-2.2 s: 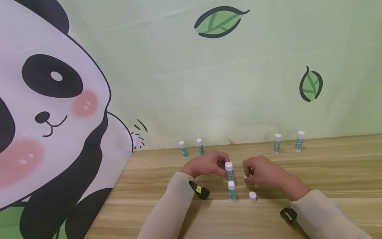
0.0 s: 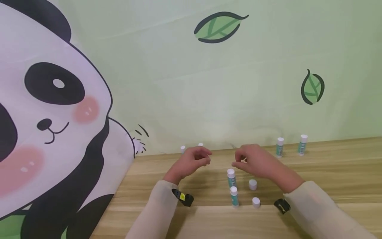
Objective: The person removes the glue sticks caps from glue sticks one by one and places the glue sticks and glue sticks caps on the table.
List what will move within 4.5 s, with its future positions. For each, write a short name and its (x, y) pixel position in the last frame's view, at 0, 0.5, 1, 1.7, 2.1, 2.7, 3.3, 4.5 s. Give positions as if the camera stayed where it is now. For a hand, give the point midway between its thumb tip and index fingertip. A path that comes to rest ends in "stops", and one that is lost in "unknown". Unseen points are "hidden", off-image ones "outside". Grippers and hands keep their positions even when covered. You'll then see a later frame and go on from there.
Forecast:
teal and white glue stick: (201, 145) (201, 145) (201, 145) (201, 145) (199, 150) (200, 150) (202, 152) (210, 146)
white glue stick cap: (201, 144) (201, 144) (201, 144) (201, 144) (200, 145) (201, 146) (203, 145) (211, 138)
left hand: (208, 155) (201, 153) (200, 152) (197, 150) (198, 149) (201, 150) (203, 149) (214, 144)
right hand: (230, 162) (218, 152) (211, 144) (202, 144) (199, 144) (198, 147) (198, 145) (205, 139)

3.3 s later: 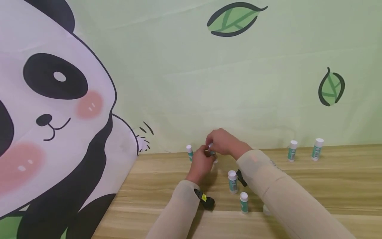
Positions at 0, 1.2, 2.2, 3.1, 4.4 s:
teal and white glue stick: (213, 153) (226, 149) (253, 176) (260, 187) (255, 185)
white glue stick cap: (211, 145) (222, 139) (243, 161) (248, 171) (244, 169)
left hand: (210, 149) (223, 145) (243, 165) (244, 175) (242, 174)
right hand: (205, 146) (214, 139) (231, 160) (237, 169) (235, 167)

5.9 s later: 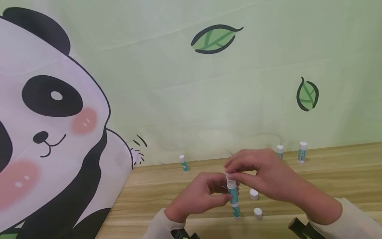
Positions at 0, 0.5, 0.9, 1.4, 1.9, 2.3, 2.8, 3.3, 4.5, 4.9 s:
teal and white glue stick: (233, 193) (222, 181) (214, 176) (209, 186) (210, 189) stops
white glue stick cap: (230, 177) (242, 171) (252, 169) (261, 182) (266, 189) (265, 190) (265, 192) hidden hidden hidden
left hand: (229, 185) (221, 175) (212, 171) (207, 179) (209, 182) (209, 183) (209, 185) (209, 185) (190, 170) (187, 168)
right hand: (224, 172) (235, 166) (244, 165) (248, 177) (255, 185) (255, 186) (256, 187) (256, 188) (242, 179) (231, 171)

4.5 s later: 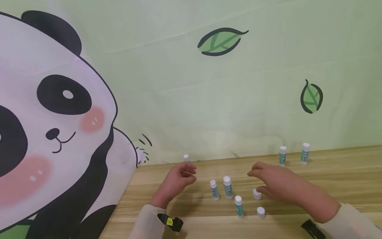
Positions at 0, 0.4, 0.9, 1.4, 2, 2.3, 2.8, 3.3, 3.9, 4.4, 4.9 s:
teal and white glue stick: (187, 160) (187, 160) (187, 160) (187, 160) (187, 160) (187, 161) (188, 162) (193, 161) (202, 157) (209, 156) (216, 159)
white glue stick cap: (186, 157) (186, 157) (186, 157) (186, 157) (186, 157) (186, 157) (187, 157) (191, 155) (201, 152) (207, 151) (214, 150)
left hand: (194, 169) (190, 168) (184, 163) (185, 159) (188, 157) (189, 158) (190, 159) (193, 158) (202, 155) (210, 154) (215, 154)
right hand: (245, 179) (234, 170) (217, 163) (208, 160) (200, 157) (198, 158) (196, 159) (196, 159) (196, 152) (200, 152) (207, 147)

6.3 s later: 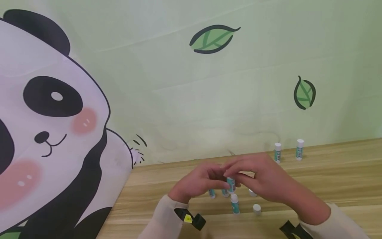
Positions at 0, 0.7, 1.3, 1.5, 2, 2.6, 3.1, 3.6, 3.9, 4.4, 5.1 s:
teal and white glue stick: (231, 184) (235, 176) (238, 177) (237, 187) (236, 198) (235, 171) (237, 172) (243, 193) (242, 196) (236, 191) (216, 165)
white glue stick cap: hidden (237, 166) (237, 169) (235, 177) (233, 187) (236, 163) (237, 163) (240, 180) (239, 183) (244, 171) (249, 162)
left hand: (228, 175) (234, 169) (236, 170) (236, 178) (234, 190) (234, 168) (236, 168) (240, 185) (239, 188) (234, 185) (216, 162)
right hand: (224, 173) (227, 164) (228, 164) (227, 172) (227, 182) (229, 163) (231, 164) (236, 178) (236, 180) (242, 170) (243, 163)

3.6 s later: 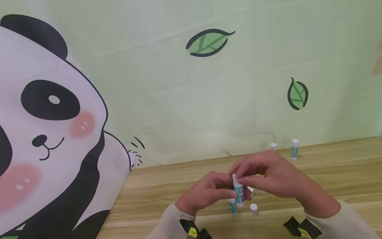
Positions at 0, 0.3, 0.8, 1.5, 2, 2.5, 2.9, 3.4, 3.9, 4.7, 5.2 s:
teal and white glue stick: (239, 192) (239, 195) (233, 190) (214, 165) (205, 164) (205, 172) (208, 176) stops
white glue stick cap: (236, 179) (236, 182) (240, 171) (245, 162) (253, 163) (257, 174) (259, 178) hidden hidden (260, 179) (260, 179)
left hand: (237, 185) (236, 187) (231, 185) (213, 163) (205, 162) (205, 170) (206, 173) (207, 174) (207, 173) (206, 168) (208, 164)
right hand: (233, 177) (233, 179) (238, 170) (240, 163) (247, 164) (250, 172) (252, 174) (253, 177) (253, 177) (249, 167) (253, 157)

